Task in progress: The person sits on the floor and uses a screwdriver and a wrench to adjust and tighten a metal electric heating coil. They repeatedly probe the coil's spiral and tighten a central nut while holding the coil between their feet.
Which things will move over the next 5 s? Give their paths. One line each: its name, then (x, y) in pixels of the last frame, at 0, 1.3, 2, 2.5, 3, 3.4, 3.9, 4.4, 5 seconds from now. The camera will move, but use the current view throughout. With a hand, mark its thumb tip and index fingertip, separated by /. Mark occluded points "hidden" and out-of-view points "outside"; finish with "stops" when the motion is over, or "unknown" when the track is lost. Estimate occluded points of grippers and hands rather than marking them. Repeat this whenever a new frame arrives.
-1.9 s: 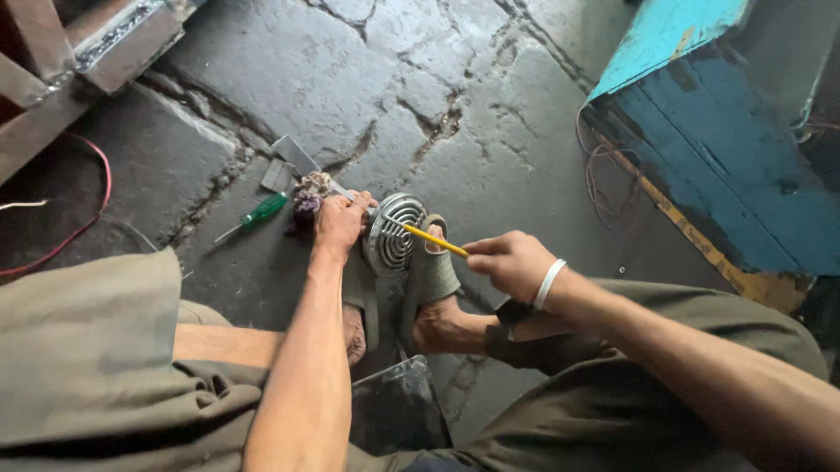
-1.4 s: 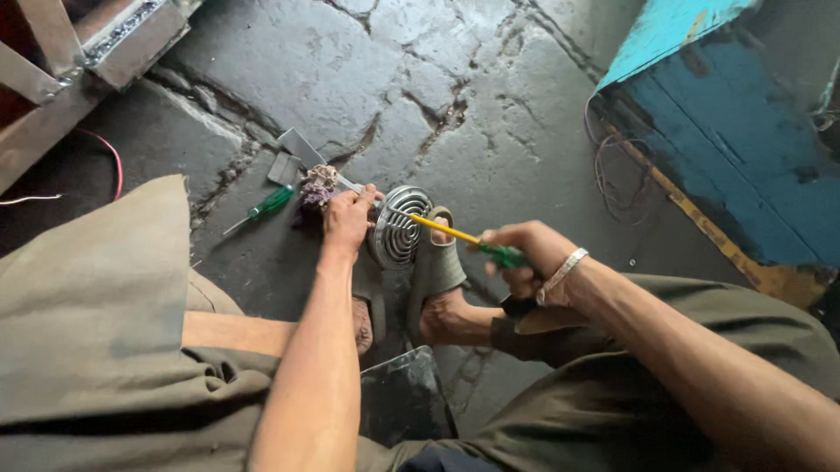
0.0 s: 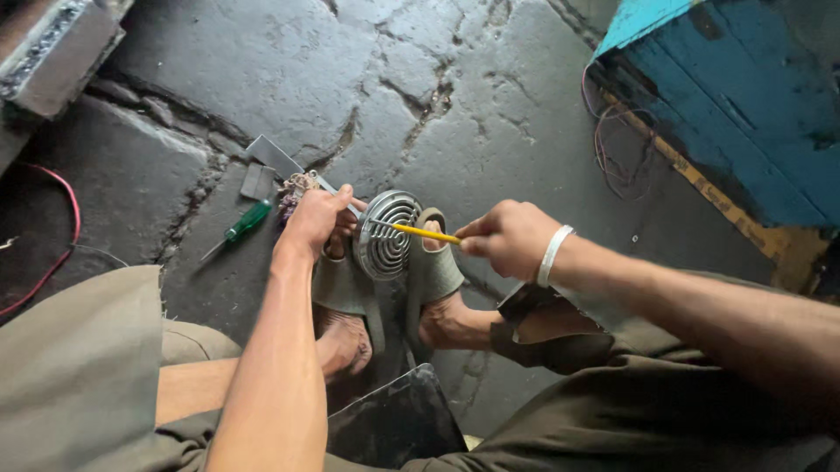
small silver wrench: (337, 195) (340, 187) (343, 190) (343, 185) (340, 183) (338, 187) (333, 188) (325, 188) (320, 192)
right hand: (464, 246)/(454, 234) (468, 251)/(448, 220) (471, 255)/(457, 225) (487, 257)/(466, 227) (466, 247)/(460, 243) (478, 265)/(456, 225) (460, 243)/(451, 259) (465, 247)/(450, 213) (460, 242)/(454, 224)

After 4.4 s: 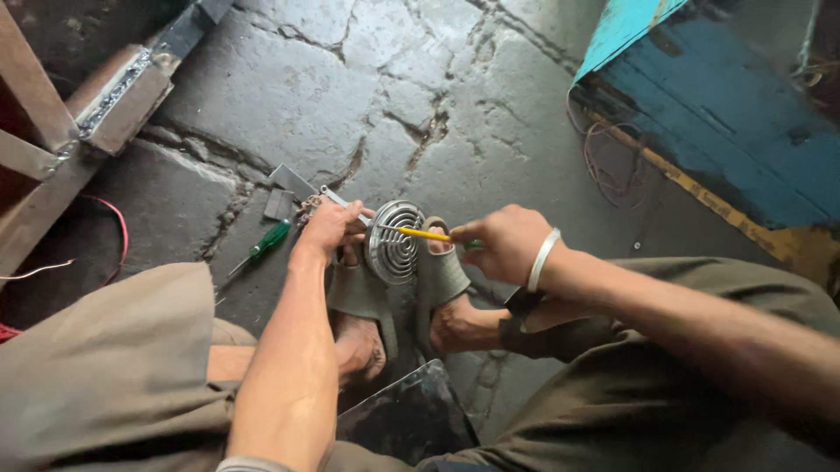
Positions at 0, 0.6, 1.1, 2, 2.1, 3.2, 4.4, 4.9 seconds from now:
left hand: (362, 201)/(372, 213) (355, 202)/(368, 212) (356, 203)/(368, 214) (353, 201)/(366, 213) (353, 200)/(366, 212) (349, 200)/(362, 213) stops
right hand: (472, 246)/(456, 216) (466, 242)/(460, 226) (473, 250)/(463, 221) (474, 220)/(472, 220) (469, 227)/(468, 215) (485, 222)/(490, 219) (476, 229)/(480, 224) (471, 236)/(471, 228)

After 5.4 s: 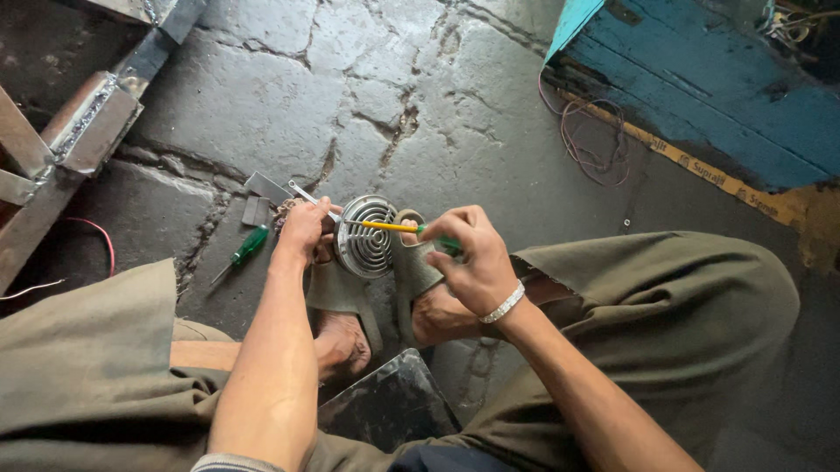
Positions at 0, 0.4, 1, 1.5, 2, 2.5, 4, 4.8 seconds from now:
yellow-shaft screwdriver with green handle: (404, 228) (409, 234) (412, 241) (418, 240) (427, 245) (426, 241) (424, 234) (429, 222)
small silver wrench: (315, 202) (316, 203) (313, 208) (289, 199) (285, 154) (313, 175) (337, 191) (390, 190)
left hand: (326, 198)/(340, 211) (327, 200)/(340, 213) (326, 205)/(336, 219) (293, 189)/(313, 194) (296, 151)/(300, 148) (329, 172)/(335, 172) (346, 193)/(347, 209) (372, 208)/(368, 209)
right hand: (428, 244)/(432, 226) (437, 240)/(441, 228) (447, 245)/(445, 240) (454, 243)/(451, 241) (463, 250)/(458, 250) (457, 263)/(457, 244) (447, 251)/(448, 234) (455, 244)/(457, 224)

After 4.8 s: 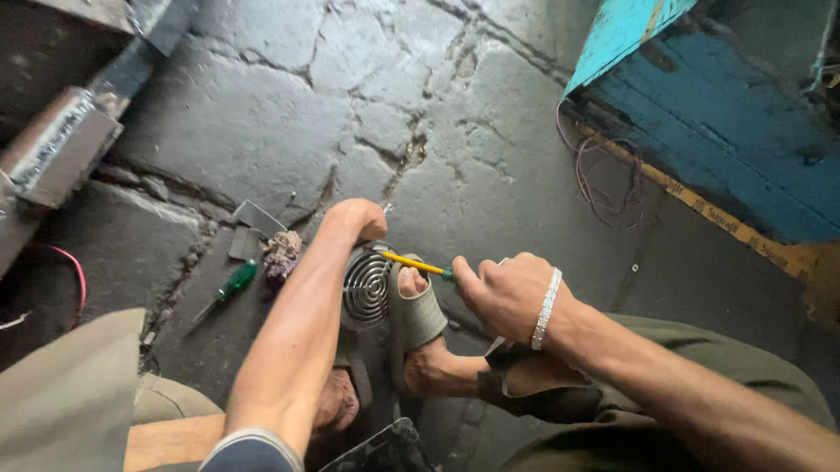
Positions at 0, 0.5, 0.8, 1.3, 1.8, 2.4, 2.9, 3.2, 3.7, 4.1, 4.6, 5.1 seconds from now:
yellow-shaft screwdriver with green handle: (430, 269) (434, 271) (435, 275) (434, 270) (426, 268) (425, 264) (424, 265) (417, 269) (409, 254) (410, 254) (421, 256) (401, 241)
small silver wrench: (381, 220) (361, 210) (349, 212) (324, 229) (319, 233) (307, 248) (347, 207) (350, 217) (317, 229) (365, 224) (322, 247) (333, 212)
left hand: (361, 239)/(356, 240) (366, 219)/(354, 224) (352, 211)/(346, 220) (333, 230)/(344, 235) (335, 229)/(348, 237) (321, 240)/(335, 242) (351, 217)/(346, 228) (355, 223)/(348, 232) (328, 226)/(341, 240) (360, 229)/(356, 239) (334, 239)/(346, 251) (344, 222)/(344, 237)
right hand: (460, 294)/(462, 271) (457, 298)/(461, 283) (455, 297)/(460, 284) (454, 292)/(458, 281) (448, 287)/(454, 270) (446, 280)/(445, 273) (458, 287)/(455, 265) (442, 282)/(433, 261) (416, 259)/(407, 247) (451, 270)/(413, 244) (437, 247)/(431, 257) (440, 254)/(420, 242)

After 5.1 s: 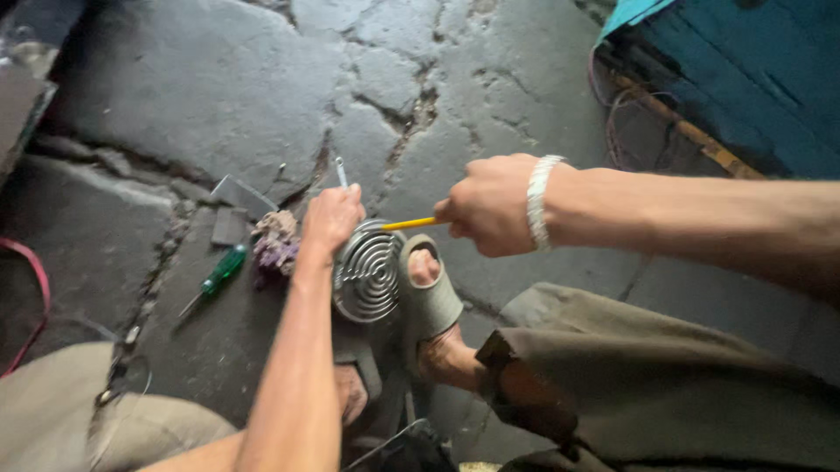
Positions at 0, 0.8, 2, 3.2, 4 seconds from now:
yellow-shaft screwdriver with green handle: (428, 222) (455, 236) (439, 245) (465, 230) hidden
small silver wrench: (345, 187) (334, 223) (341, 212) (330, 191) (381, 242)
round metal spiral coil: (367, 271) (367, 271) (367, 271) (382, 323) (400, 313)
left hand: (358, 199)/(357, 215) (349, 211)/(366, 225) (347, 209)/(356, 227) (388, 255)/(398, 265) (392, 237)/(403, 242)
right hand: (473, 237)/(449, 222) (482, 226)/(474, 236) (461, 254)/(445, 243) (330, 236)/(320, 233) (408, 266)/(421, 262)

